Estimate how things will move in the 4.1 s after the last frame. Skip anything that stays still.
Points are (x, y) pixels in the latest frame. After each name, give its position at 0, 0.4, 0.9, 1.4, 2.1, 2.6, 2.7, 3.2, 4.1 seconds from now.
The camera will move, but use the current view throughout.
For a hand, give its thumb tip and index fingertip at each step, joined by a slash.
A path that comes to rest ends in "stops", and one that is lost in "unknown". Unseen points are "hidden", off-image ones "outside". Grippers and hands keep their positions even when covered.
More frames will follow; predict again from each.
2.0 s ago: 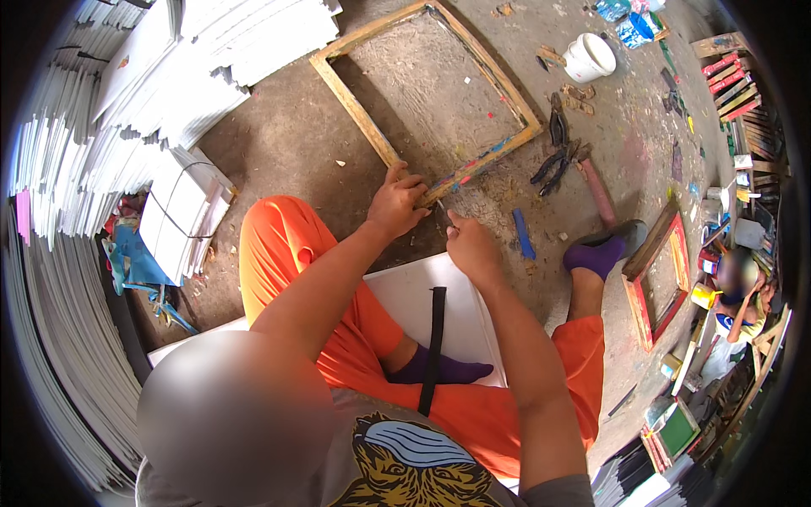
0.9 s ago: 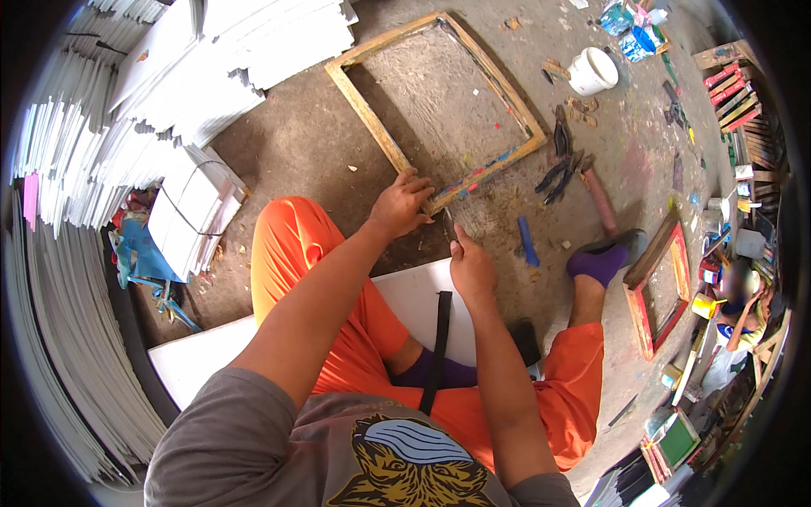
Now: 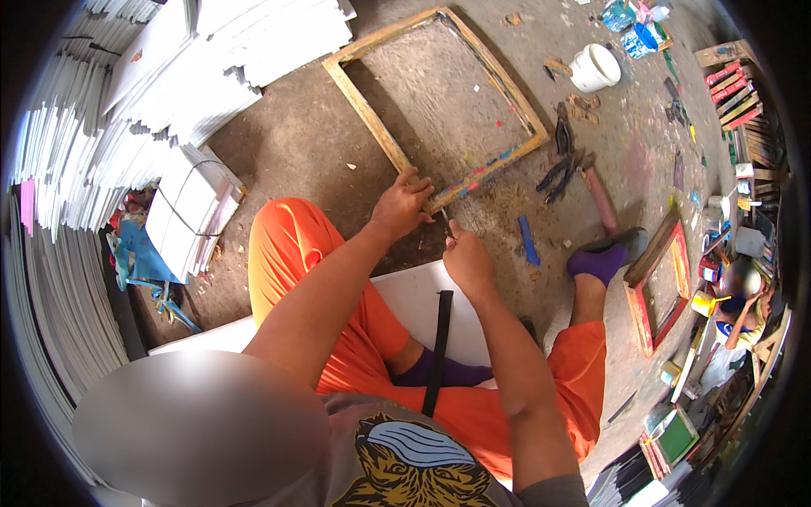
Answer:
left hand: (427, 221)/(431, 189) (426, 220)/(430, 186) (426, 220)/(430, 185) (427, 217)/(423, 173) stops

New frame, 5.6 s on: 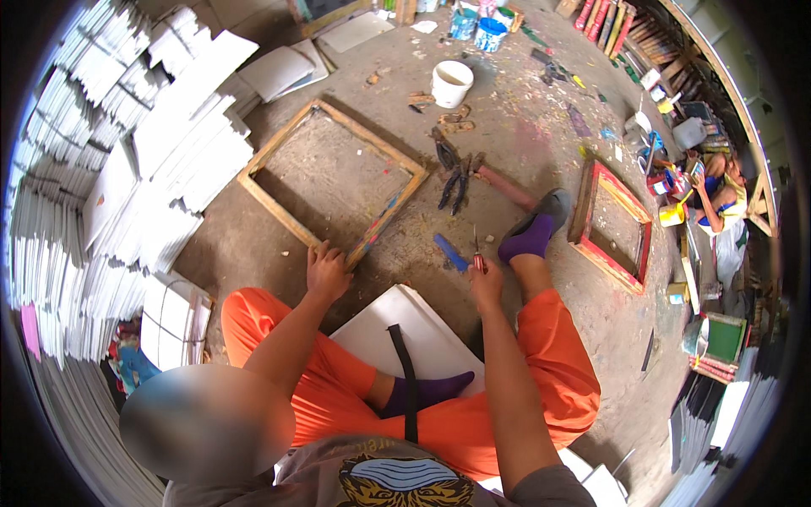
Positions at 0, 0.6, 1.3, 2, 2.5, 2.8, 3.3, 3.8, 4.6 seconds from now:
bare wooden frame with paint stains: (333, 179) (328, 182) (326, 190) (326, 195) (326, 200) (327, 202) (329, 199) (319, 201) (307, 200)
red-handled screwdriver: (478, 256) (477, 226) (480, 205) hidden hidden hidden (474, 224) stops
black-handled pliers: (445, 150) (445, 150) (445, 150) (445, 150) (438, 152) (430, 160) (435, 214) (439, 264) (370, 272)
left hand: (352, 275)/(343, 256) (361, 268)/(348, 247) (361, 263)/(351, 252) (368, 265)/(362, 251) (355, 276)/(357, 266) (355, 278)/(359, 267) (355, 275)/(358, 263) (351, 274)/(349, 254) (328, 256)/(313, 239)
right hand: (470, 265)/(472, 260) (471, 235)/(477, 218) (462, 221)/(470, 209) (442, 172)/(454, 154) (443, 173)/(457, 156) (440, 178)/(449, 164) (437, 212)/(440, 219) (446, 264)/(440, 266) (385, 250)/(382, 251)

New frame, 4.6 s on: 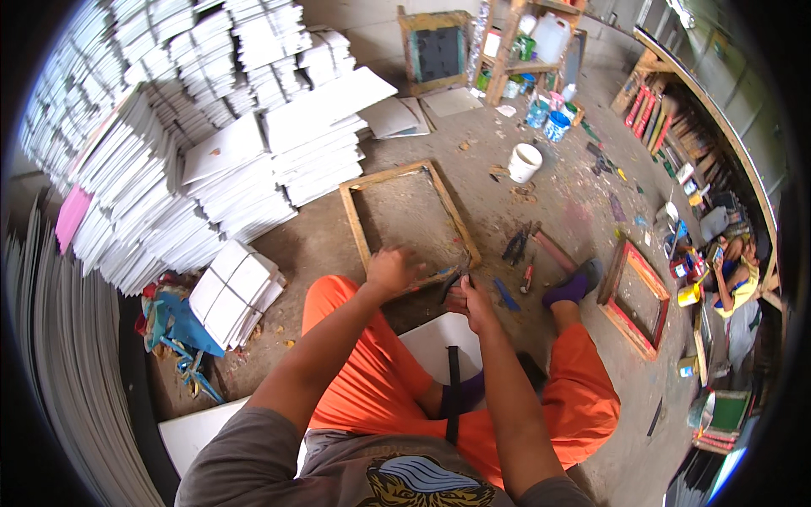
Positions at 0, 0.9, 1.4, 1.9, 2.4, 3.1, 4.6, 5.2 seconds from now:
black-handled pliers: (455, 284) (342, 244) (329, 254) (312, 262) (330, 254) (414, 241) (402, 256) (433, 291)
small tied bundle of white sheets: (236, 293) (239, 289) (237, 290) (238, 291) (265, 279) (291, 272) (320, 280) (310, 296)
left hand: (420, 267)/(410, 252) (249, 285)/(242, 290) (246, 280)/(233, 285) (243, 281)/(235, 284) (282, 265)/(274, 273) (303, 270)/(295, 276) (330, 290)/(327, 300) (328, 301)/(317, 310)
right hand: (464, 275)/(457, 278) (342, 238)/(339, 245) (329, 248)/(327, 254) (307, 269)/(310, 261) (322, 257)/(326, 252) (408, 245)/(413, 241) (402, 267)/(404, 260) (437, 294)/(434, 284)

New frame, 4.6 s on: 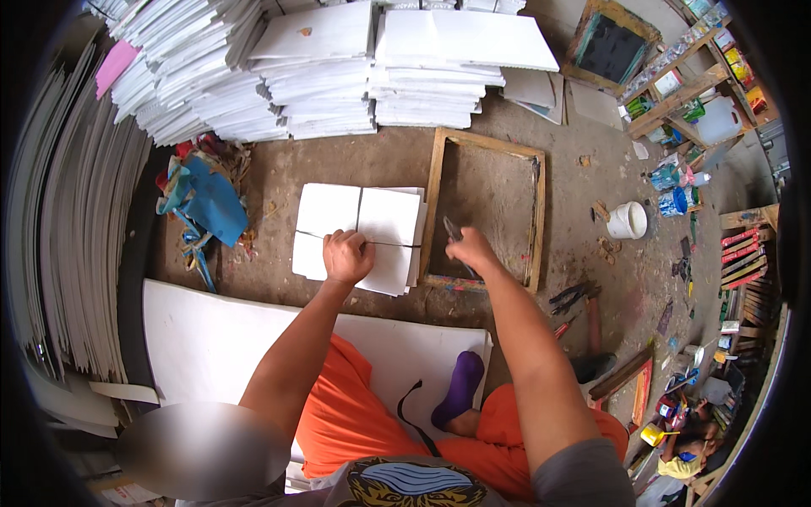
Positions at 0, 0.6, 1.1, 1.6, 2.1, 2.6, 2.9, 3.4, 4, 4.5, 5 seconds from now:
bare wooden frame with paint stains: (485, 210) (484, 212) (489, 207) (450, 216) (412, 205) (410, 206) stops
black-handled pliers: (457, 241) (466, 288) (480, 259) (428, 272) (398, 279) (430, 253) (486, 280) (516, 264) (487, 305) (478, 308) (478, 307)
small tied bundle of white sheets: (359, 237) (339, 250) (381, 261) (405, 264) (412, 273) stops
left hand: (366, 242)/(358, 251) (358, 253)/(342, 256) (416, 267)/(406, 260) (362, 252)/(352, 248) (339, 253)/(347, 259) (345, 252)/(347, 258) (405, 283)/(391, 256) (417, 281)/(402, 261) (447, 288)/(439, 264) (445, 288)/(441, 270) (446, 289)/(441, 271)
right hand: (452, 253)/(458, 244) (468, 293)/(472, 281) (480, 275)/(483, 256) (431, 286)/(436, 268) (409, 285)/(409, 273) (416, 270)/(435, 260) (483, 266)/(482, 264) (507, 254)/(514, 251) (487, 303)/(485, 305) (480, 303)/(474, 304) (478, 304)/(469, 304)

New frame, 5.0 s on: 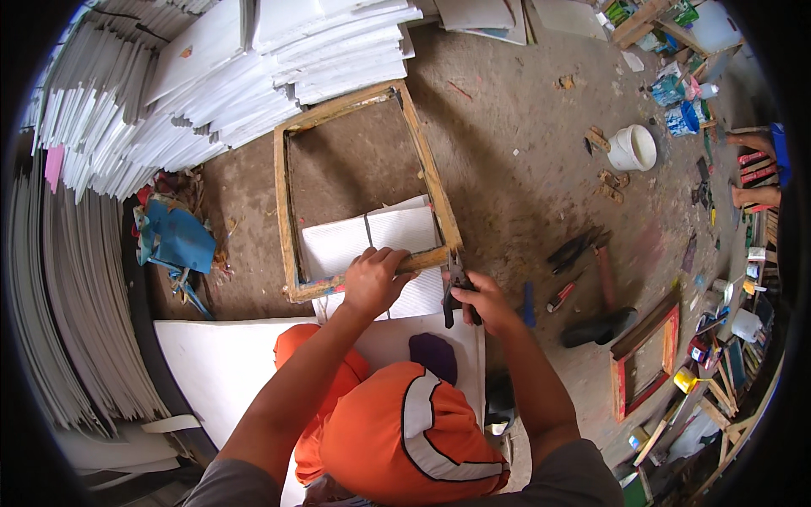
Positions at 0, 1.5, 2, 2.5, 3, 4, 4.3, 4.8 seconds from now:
black-handled pliers: (457, 288) (470, 295) (472, 288) (470, 293) (465, 288) (466, 272) (490, 279) (469, 294)
left hand: (416, 273)/(406, 254) (469, 303)/(471, 298) (467, 297)/(476, 292) (451, 291)/(449, 293) (415, 279)/(407, 255) (420, 275)/(411, 258) stops
right hand: (456, 285)/(448, 284) (483, 298)/(483, 292) (479, 296)/(486, 281) (466, 303)/(461, 293) (467, 286)/(459, 285) (469, 267)/(461, 277) (489, 271)/(475, 272) (472, 294)/(460, 295)

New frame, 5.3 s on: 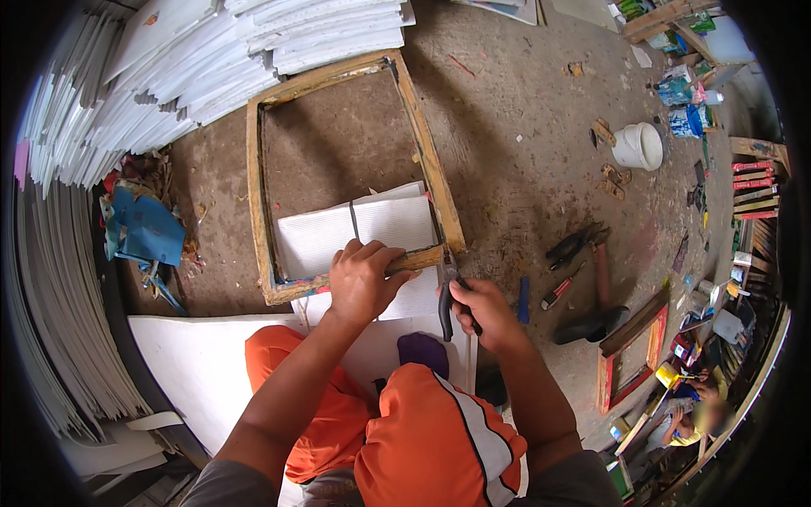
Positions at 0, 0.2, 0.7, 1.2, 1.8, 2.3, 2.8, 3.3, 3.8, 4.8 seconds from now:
black-handled pliers: (452, 292) (452, 291) (459, 283) (487, 272) (452, 297) (454, 290) (448, 282) (471, 303) (438, 300) (465, 285)
right hand: (454, 284)/(441, 293) (454, 277)/(441, 287) (457, 276)/(447, 291) (483, 269)/(468, 275) (447, 297)/(445, 307) (451, 279)/(441, 294) (441, 281)/(444, 293) (467, 292)/(453, 289) (438, 299)/(427, 299) (454, 287)/(451, 291)

